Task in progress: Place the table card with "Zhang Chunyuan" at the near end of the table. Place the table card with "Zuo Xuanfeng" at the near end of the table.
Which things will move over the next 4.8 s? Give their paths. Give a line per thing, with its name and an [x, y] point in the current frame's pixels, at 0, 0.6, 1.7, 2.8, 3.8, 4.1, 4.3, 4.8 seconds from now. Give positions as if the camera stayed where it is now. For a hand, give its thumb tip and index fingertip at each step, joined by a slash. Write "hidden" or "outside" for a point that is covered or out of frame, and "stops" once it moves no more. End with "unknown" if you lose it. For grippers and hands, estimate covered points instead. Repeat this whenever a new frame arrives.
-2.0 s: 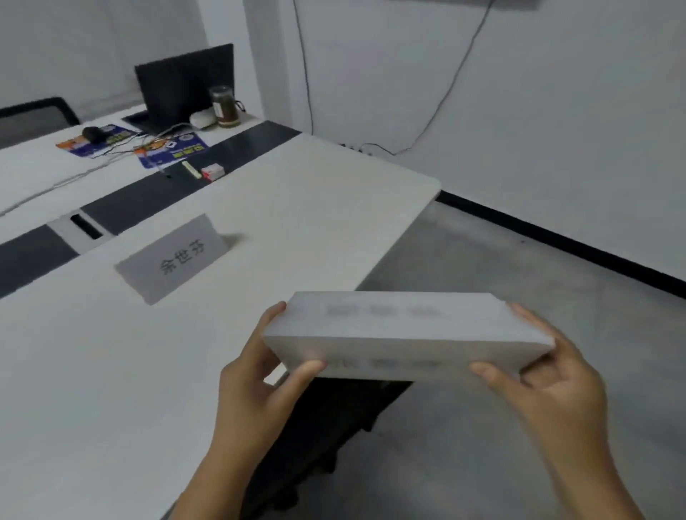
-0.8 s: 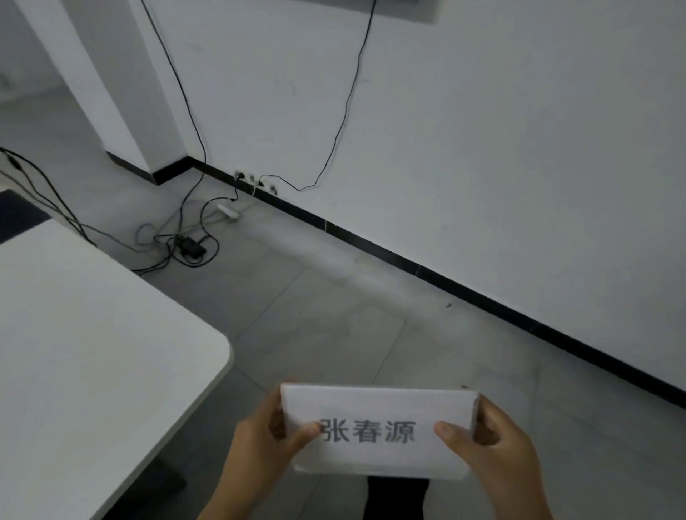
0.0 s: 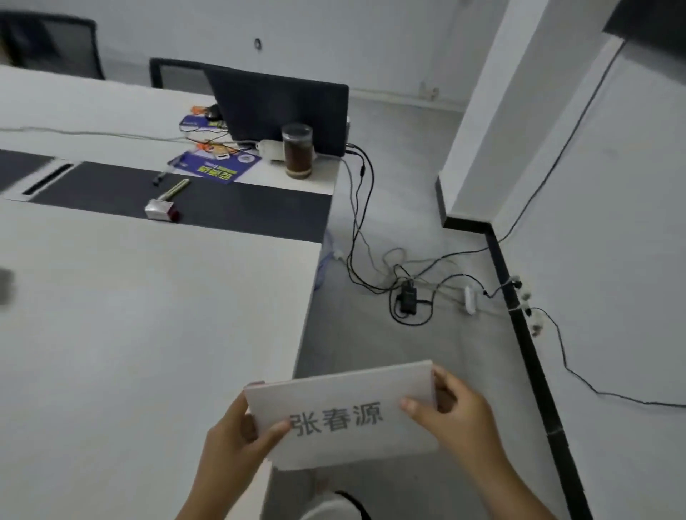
white table card 张春源 (Zhang Chunyuan): [343, 416] [239, 277] [235, 186] [215, 201] stops
white table card 左铉封 (Zuo Xuanfeng): hidden hidden [219, 310] [219, 310] [219, 310] [219, 310] [219, 310] [231, 296]
left hand: [287, 430]/[280, 394] [203, 296]/[172, 308] [202, 201]/[182, 204] [204, 227]/[197, 235] [205, 234]/[195, 243] [216, 227]/[195, 235] [249, 232]/[240, 224] [234, 325]/[200, 353]
right hand: [401, 403]/[418, 362] [256, 256]/[249, 238] [248, 178]/[241, 166] [239, 196]/[237, 197] [234, 196]/[236, 198] [237, 192]/[232, 190] [257, 199]/[250, 198] [253, 262]/[224, 246]

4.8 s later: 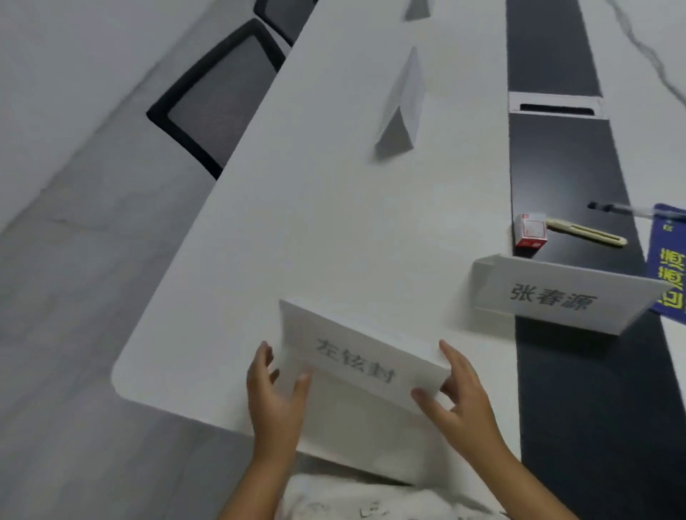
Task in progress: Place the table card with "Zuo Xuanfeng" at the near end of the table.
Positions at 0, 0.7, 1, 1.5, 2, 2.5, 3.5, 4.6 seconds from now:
white table card 左铉封 (Zuo Xuanfeng): [360, 356] [382, 415] outside outside hidden hidden outside outside
left hand: [306, 367]/[272, 334] [334, 373]/[348, 319] outside outside unknown
right hand: [402, 386]/[434, 336] [426, 468]/[487, 441] outside unknown

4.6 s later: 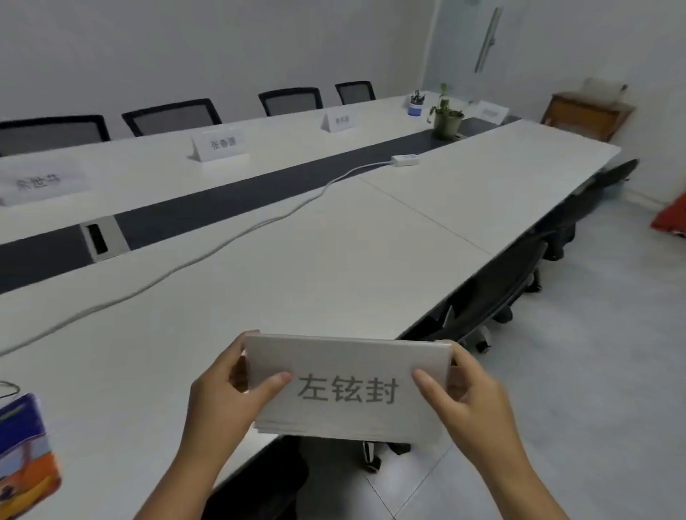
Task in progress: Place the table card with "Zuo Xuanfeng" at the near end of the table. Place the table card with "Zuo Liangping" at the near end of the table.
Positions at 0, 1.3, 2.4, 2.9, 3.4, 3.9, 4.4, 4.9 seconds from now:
white table card 左铉封 (Zuo Xuanfeng): [347, 387] [319, 256] [163, 348] [154, 349] [144, 354] [140, 355] [116, 357] [116, 357]
left hand: [292, 382]/[280, 350] [274, 242]/[258, 232] [102, 372]/[88, 369] [89, 372]/[72, 372] [81, 380]/[61, 379] [80, 379]/[58, 379] [103, 385]/[69, 383] [292, 280]/[268, 268]
right hand: [415, 380]/[419, 364] [335, 206]/[343, 206] [185, 314]/[196, 319] [188, 319]/[196, 325] [183, 321]/[189, 327] [182, 321]/[187, 325] [194, 327]/[201, 321] [348, 250]/[368, 245]

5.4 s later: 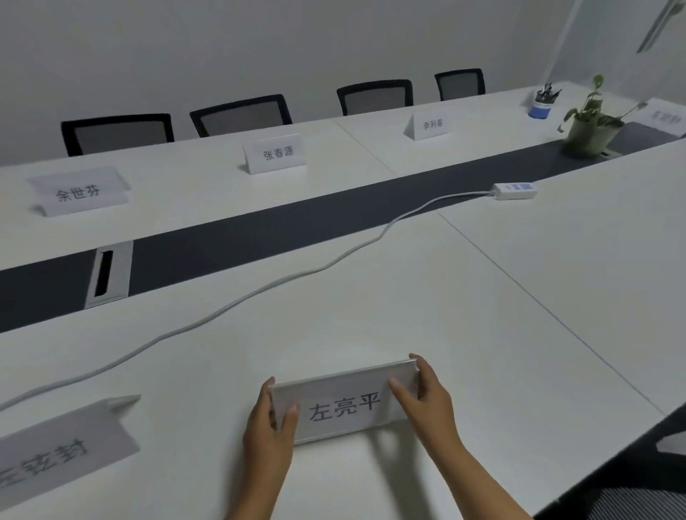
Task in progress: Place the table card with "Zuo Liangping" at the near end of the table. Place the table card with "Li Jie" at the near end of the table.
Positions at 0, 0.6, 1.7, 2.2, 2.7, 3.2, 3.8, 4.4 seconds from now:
white table card 左亮平 (Zuo Liangping): [344, 403] [290, 452] [382, 329] [368, 327] stops
white table card 李杰 (Li Jie): hidden [318, 483] [318, 483] [318, 483] [318, 483] [318, 483] [318, 483] [296, 449]
left hand: [294, 405]/[278, 376] [199, 472]/[195, 439] [333, 353]/[333, 360] [324, 353]/[322, 362] [323, 355]/[320, 365] [323, 352]/[322, 363] [190, 445]/[171, 426] outside/[170, 496]
right hand: [386, 380]/[401, 352] [342, 419]/[355, 380] [419, 329]/[425, 317] [409, 326]/[415, 332] [406, 324]/[415, 329] [406, 325]/[414, 328] [362, 408]/[356, 373] [320, 469]/[338, 416]

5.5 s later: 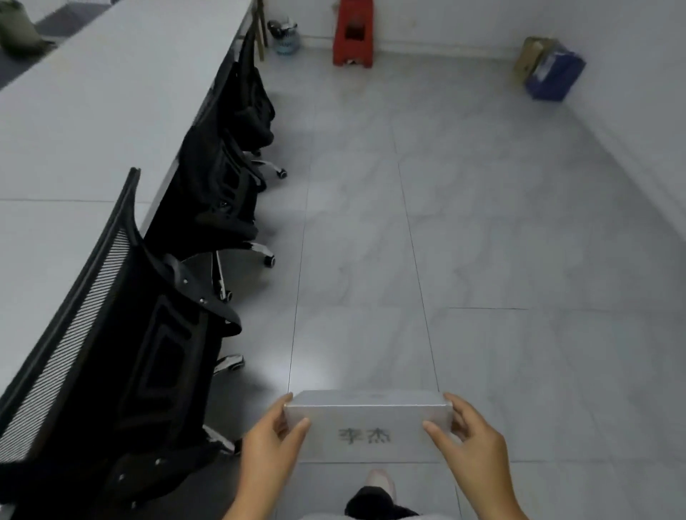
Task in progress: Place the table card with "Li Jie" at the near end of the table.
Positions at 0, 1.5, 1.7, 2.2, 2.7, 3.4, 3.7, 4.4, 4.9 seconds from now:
white table card 李杰 (Li Jie): [367, 430] [282, 83] [253, 56] [180, 61] [171, 65] [98, 98] [86, 123] [72, 132] [61, 127]
left hand: [305, 422]/[293, 393] [245, 29]/[235, 25] [216, 6]/outside [146, 24]/[136, 28] [137, 32]/[127, 35] [75, 66]/[51, 68] [58, 99]/[36, 105] [71, 127]/[63, 135] [54, 130]/[46, 138]
right hand: [423, 427]/[433, 392] [292, 29]/[292, 21] [263, 7]/outside [176, 6]/[171, 1] [167, 26]/[159, 19] [98, 48]/[83, 42] [85, 75]/[70, 70] [90, 97]/[86, 100] [80, 93]/[82, 101]

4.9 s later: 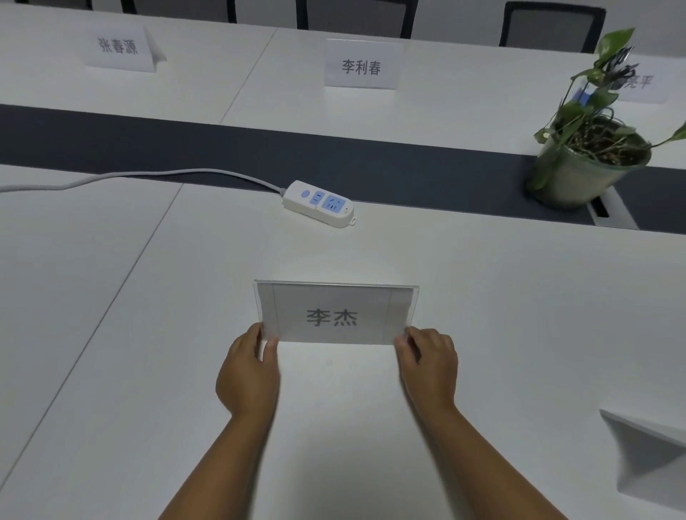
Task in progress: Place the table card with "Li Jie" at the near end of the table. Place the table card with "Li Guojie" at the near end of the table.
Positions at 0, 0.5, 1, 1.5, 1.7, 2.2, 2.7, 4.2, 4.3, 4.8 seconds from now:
white table card 李国杰 (Li Guojie): [654, 461] [654, 461] [654, 461] [654, 461] [654, 461] [633, 475] outside outside outside outside
left hand: [268, 334]/[260, 323] [267, 334]/[258, 322] [266, 355]/[241, 330] outside/[444, 466] outside/[624, 456] outside outside outside outside outside
right hand: [401, 337]/[400, 333] [398, 336]/[400, 327] [406, 340]/[420, 319] outside outside outside outside outside outside outside

